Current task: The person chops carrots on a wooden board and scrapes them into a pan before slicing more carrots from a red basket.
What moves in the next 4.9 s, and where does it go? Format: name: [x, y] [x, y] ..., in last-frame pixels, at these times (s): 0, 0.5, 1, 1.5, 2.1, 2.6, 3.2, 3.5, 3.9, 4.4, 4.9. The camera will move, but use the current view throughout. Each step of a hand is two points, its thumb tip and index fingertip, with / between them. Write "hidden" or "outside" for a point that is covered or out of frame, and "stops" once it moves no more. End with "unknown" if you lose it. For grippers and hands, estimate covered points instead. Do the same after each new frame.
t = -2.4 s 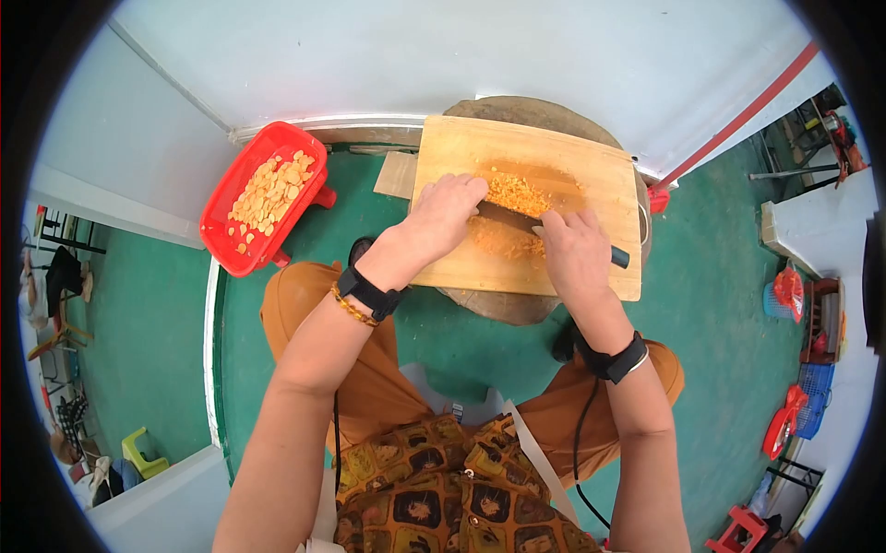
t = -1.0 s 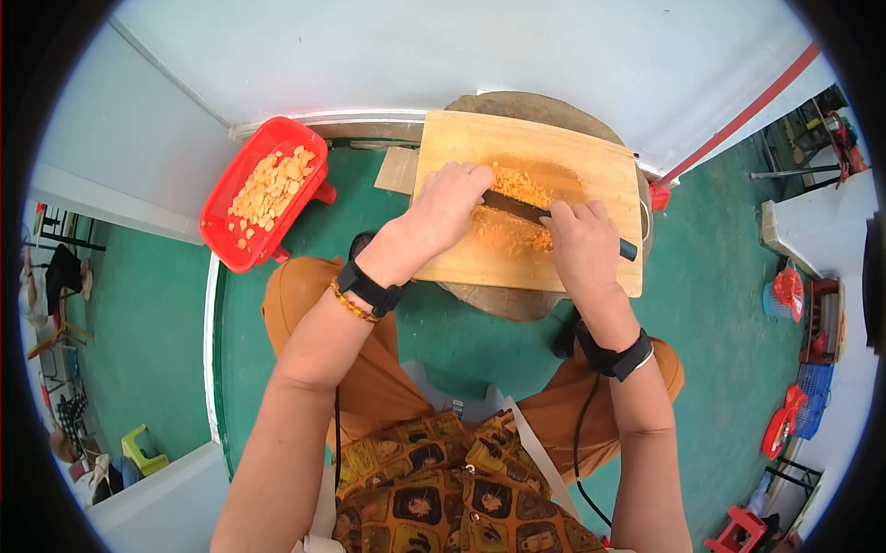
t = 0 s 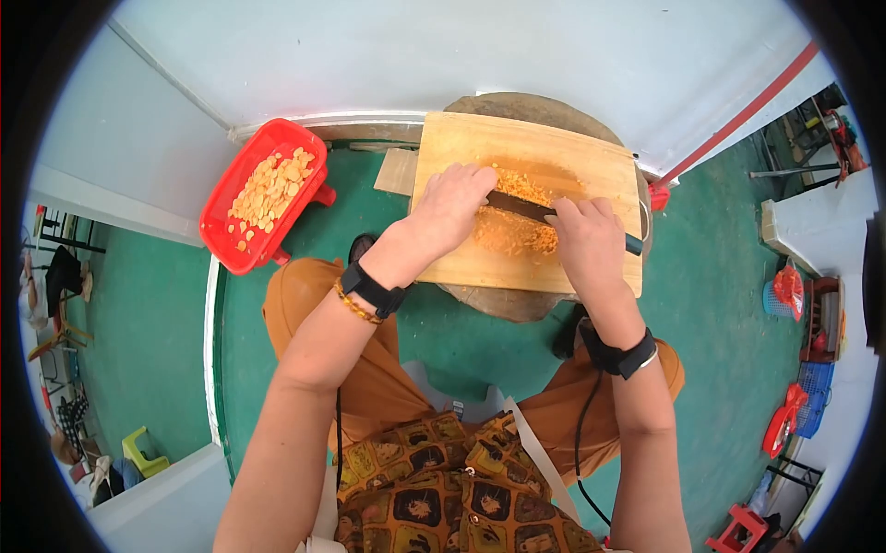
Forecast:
kitchen knife with dark teal handle: [532, 210] [516, 229] [523, 213] stops
left hand: [474, 199]/[480, 192] [458, 220]/[463, 210] [464, 201]/[471, 194] [464, 201]/[472, 193] [461, 201]/[472, 195] [463, 200]/[472, 194] [467, 198]/[475, 190] [464, 201]/[473, 195] [467, 195]/[475, 189] stops
right hand: [549, 221]/[561, 221] [533, 239]/[546, 239] [542, 224]/[554, 225] [540, 223]/[550, 223] [541, 225]/[551, 226] [540, 225]/[550, 225] [542, 221]/[551, 222] [539, 225]/[550, 225] [542, 219]/[553, 220] stops

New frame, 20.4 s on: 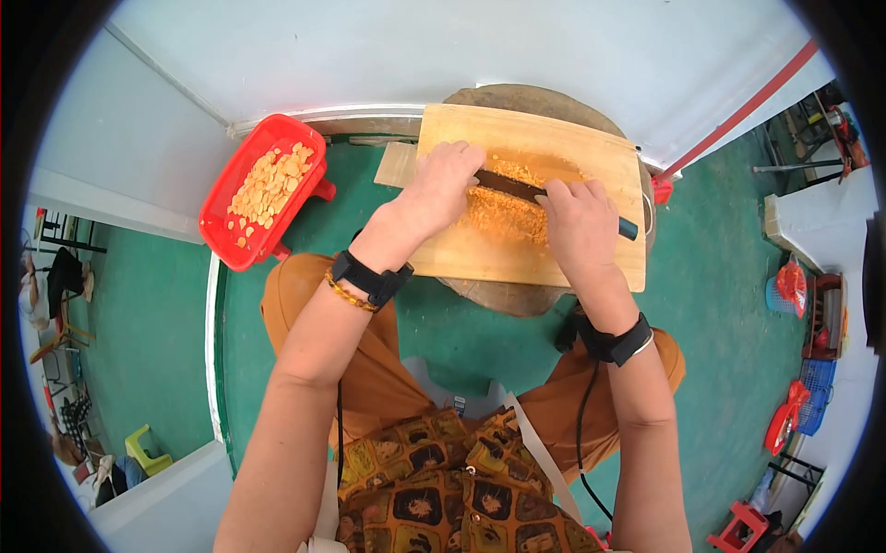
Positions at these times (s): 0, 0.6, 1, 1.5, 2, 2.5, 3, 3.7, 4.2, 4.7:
kitchen knife with dark teal handle: [522, 191] [521, 192] [524, 188] [518, 193] [526, 188] [520, 218] [515, 225] [518, 216] [515, 217] [523, 208]
left hand: [463, 180]/[470, 173] [465, 179]/[472, 171] [461, 180]/[474, 171] [464, 179]/[473, 170] [472, 176]/[476, 166] [460, 208]/[464, 196] [455, 214]/[461, 206] [457, 204]/[465, 198] [456, 202]/[467, 195] [461, 198]/[467, 190]
right hand: [540, 202]/[552, 204] [540, 200]/[552, 202] [542, 200]/[553, 202] [539, 200]/[550, 201] [544, 197]/[558, 198] [544, 225]/[562, 226] [537, 236]/[550, 237] [538, 228]/[552, 229] [538, 225]/[550, 227] [540, 221]/[557, 225]

